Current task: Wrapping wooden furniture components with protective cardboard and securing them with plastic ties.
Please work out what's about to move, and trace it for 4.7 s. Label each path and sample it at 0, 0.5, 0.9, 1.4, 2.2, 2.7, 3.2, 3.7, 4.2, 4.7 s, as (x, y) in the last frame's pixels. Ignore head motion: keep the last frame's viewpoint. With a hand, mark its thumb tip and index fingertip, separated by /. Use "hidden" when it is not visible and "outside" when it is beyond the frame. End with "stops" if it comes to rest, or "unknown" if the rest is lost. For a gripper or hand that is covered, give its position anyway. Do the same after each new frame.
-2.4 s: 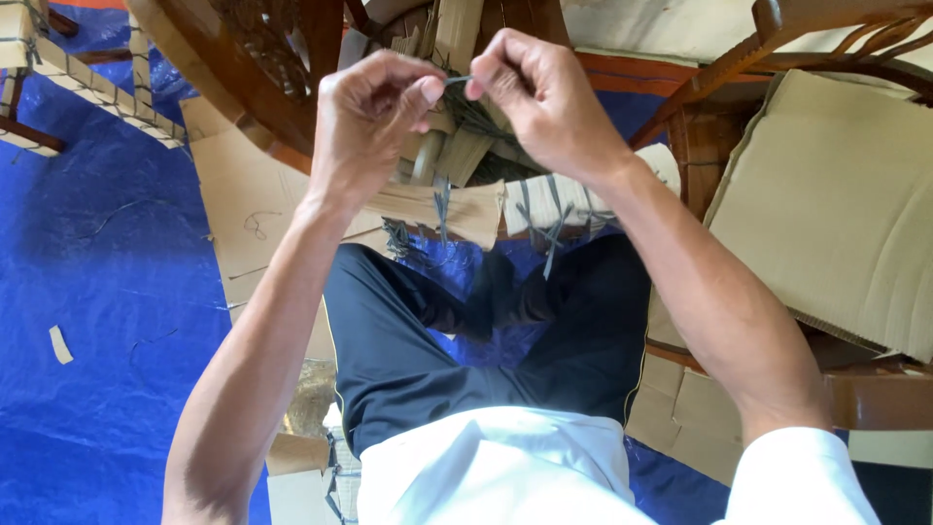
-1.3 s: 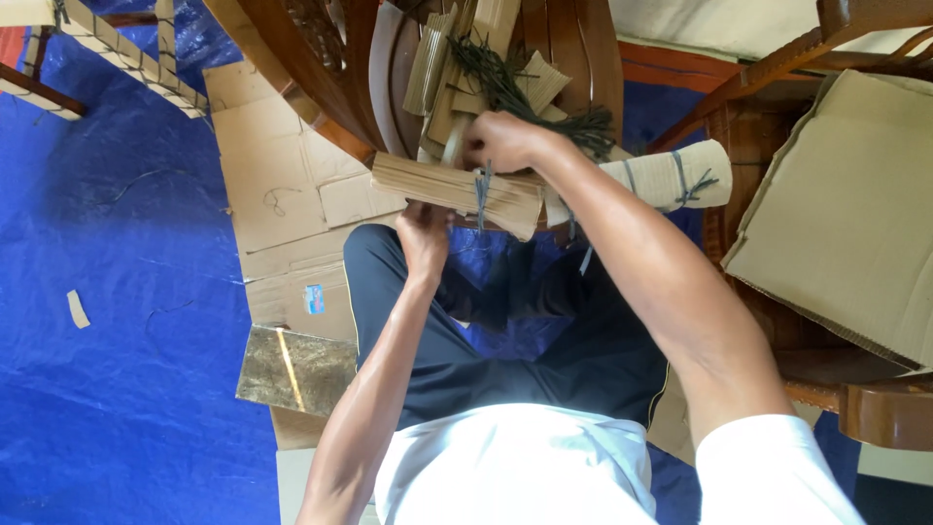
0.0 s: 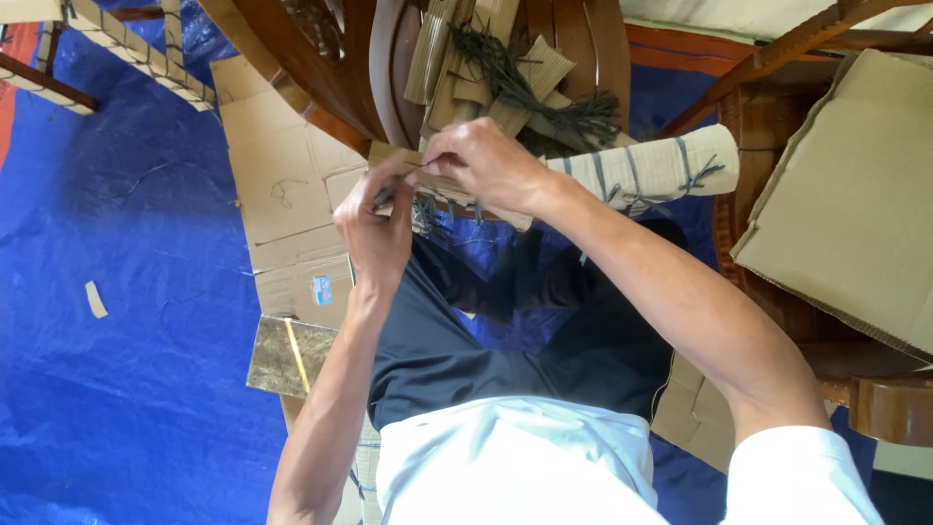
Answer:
gray plastic tie: (417, 166) (420, 167) (432, 198) (435, 199) (435, 209) (427, 179) (437, 192) (440, 193) (437, 194) (439, 200)
left hand: (415, 181)/(409, 163) (411, 152)/(393, 121) (436, 201)/(421, 171) (433, 204)/(440, 197) (419, 245)/(423, 243) (423, 162)/(415, 158) (434, 201)/(427, 190) (439, 195)/(428, 187) (438, 194)/(427, 191) (429, 211)/(413, 207)
right hand: (432, 178)/(427, 174) (438, 189)/(439, 191) (440, 196)/(436, 191) (448, 190)/(442, 187) (436, 166)/(440, 169) (434, 191)/(431, 189) (434, 180)/(437, 176) (431, 178)/(440, 171) (447, 187)/(439, 173) (457, 185)/(456, 188)

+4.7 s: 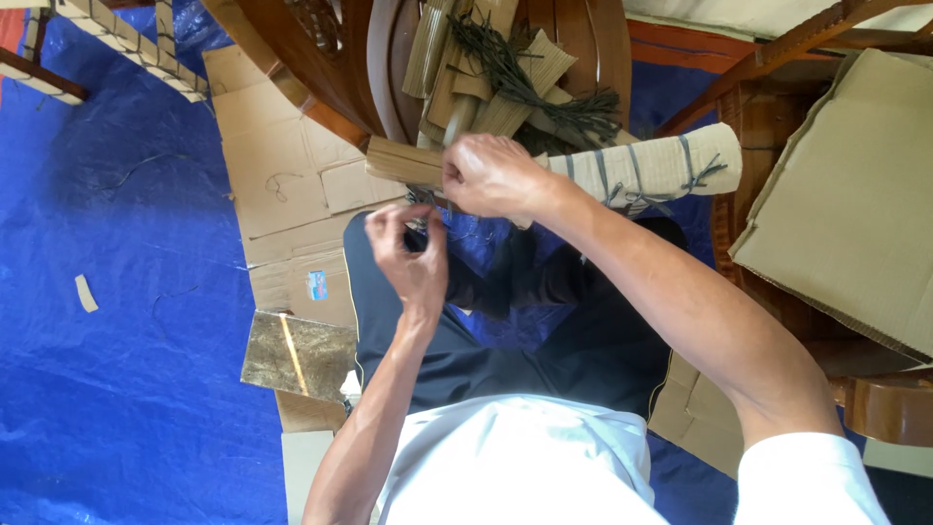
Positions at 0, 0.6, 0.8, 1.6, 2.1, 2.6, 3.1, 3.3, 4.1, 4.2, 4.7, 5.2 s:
bundle of dark plastic ties: (526, 92) (526, 92) (526, 92) (514, 100) (512, 95) (484, 80) (506, 63) (504, 63) (499, 52) stops
gray plastic tie: (442, 201) (444, 200) (448, 196) (447, 167) stops
gray plastic tie: hidden hidden hidden hidden hidden hidden (417, 48) (392, 28) (425, 200) (430, 202) (416, 198) (404, 173)
left hand: (430, 211)/(415, 207) (451, 206)/(439, 200) (448, 213)/(440, 204) (417, 108)/(421, 98) (409, 100)/(413, 93) (445, 108)/(428, 85) (390, 77)/(393, 57) (366, 53)/(366, 34) (419, 213)/(421, 192) (431, 210)/(431, 189) (409, 212)/(411, 205) (396, 182)/(387, 173)
right hand: (459, 186)/(458, 189) (446, 191)/(455, 188) (451, 173)/(456, 172) (533, 116)/(543, 103) (539, 114)/(537, 109) (516, 103)/(510, 87) (546, 79)/(540, 80) (547, 73)/(530, 54) (479, 140)/(467, 147) (475, 152)/(456, 161) (422, 119)/(425, 129) (417, 142)/(415, 143)

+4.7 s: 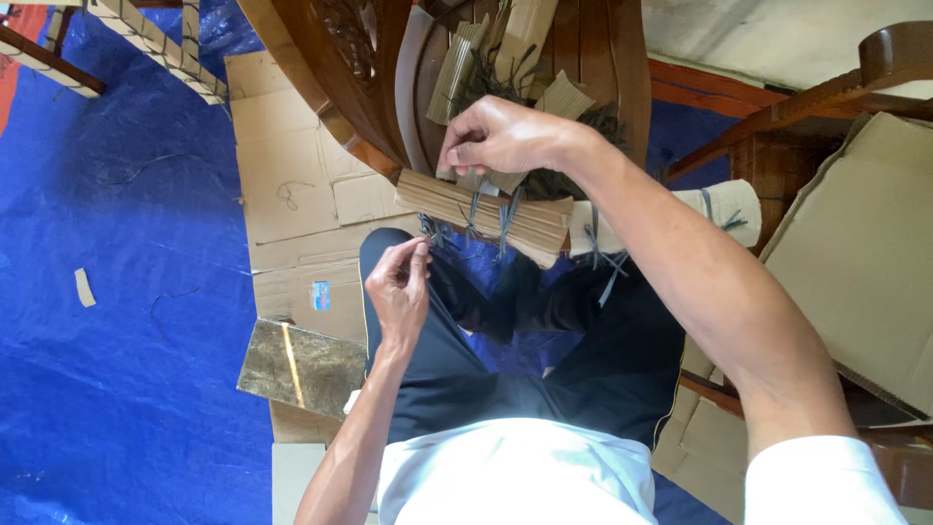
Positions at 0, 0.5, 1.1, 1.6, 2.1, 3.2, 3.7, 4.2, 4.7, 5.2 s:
gray plastic tie: (433, 233) (429, 217) (415, 199) (414, 200) (439, 195) (441, 211) stops
left hand: (424, 245)/(427, 238) (418, 223)/(410, 215) (402, 175)/(403, 170) (409, 197)/(421, 188) (424, 235)/(421, 238) (423, 231)/(428, 241) (424, 193)/(422, 198) (436, 210)/(425, 180) (425, 202)/(426, 182) (427, 207)/(425, 198)
right hand: (448, 159)/(449, 167) (442, 184)/(439, 183) (423, 192)/(423, 197) (435, 187)/(430, 176) (458, 153)/(462, 157) (434, 191)/(436, 187) (443, 210)/(437, 205) (454, 207)/(447, 205) (450, 191)/(449, 185) (450, 197)/(452, 187)

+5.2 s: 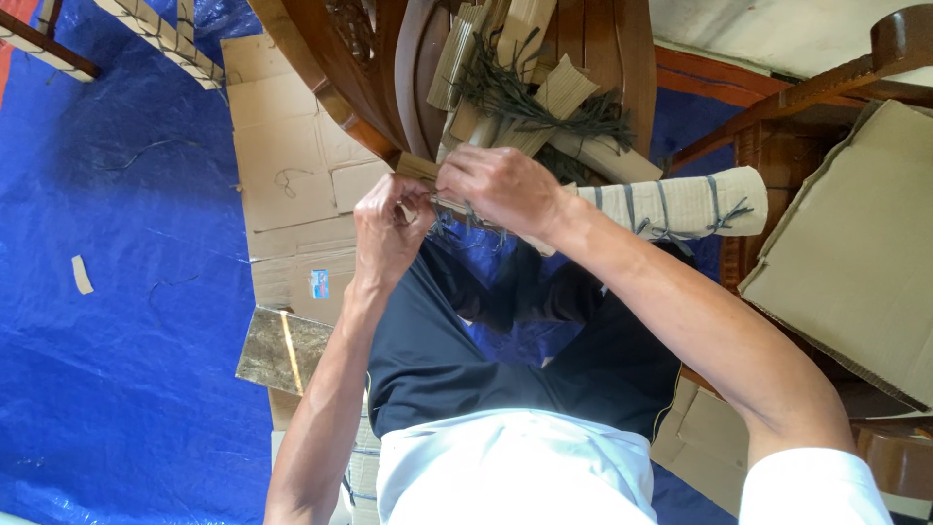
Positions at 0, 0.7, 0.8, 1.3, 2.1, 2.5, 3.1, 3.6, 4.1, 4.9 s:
bundle of dark plastic ties: (538, 114) (527, 104) (525, 106) (517, 97) (531, 94) (536, 80) (524, 99) stops
gray plastic tie: (434, 198) (441, 174) stops
gray plastic tie: hidden hidden hidden hidden (472, 67) outside (575, 142) (757, 60) (542, 214) (542, 172)
left hand: (425, 199)/(423, 190) (389, 261)/(385, 254) (393, 280)/(389, 273) (397, 226)/(397, 218) (447, 65)/(453, 51) outside (370, 63)/(372, 41) (501, 244)/(500, 221) (540, 233)/(543, 215) (540, 218)/(536, 215)
right hand: (448, 189)/(450, 179) (540, 118)/(548, 113) (536, 131)/(548, 113) (558, 117)/(550, 112) (570, 105)/(571, 86) (575, 98)/(569, 91) (552, 4)/(535, 43) (594, 88)/(593, 90) (543, 179)/(541, 169) (529, 179)/(533, 176)

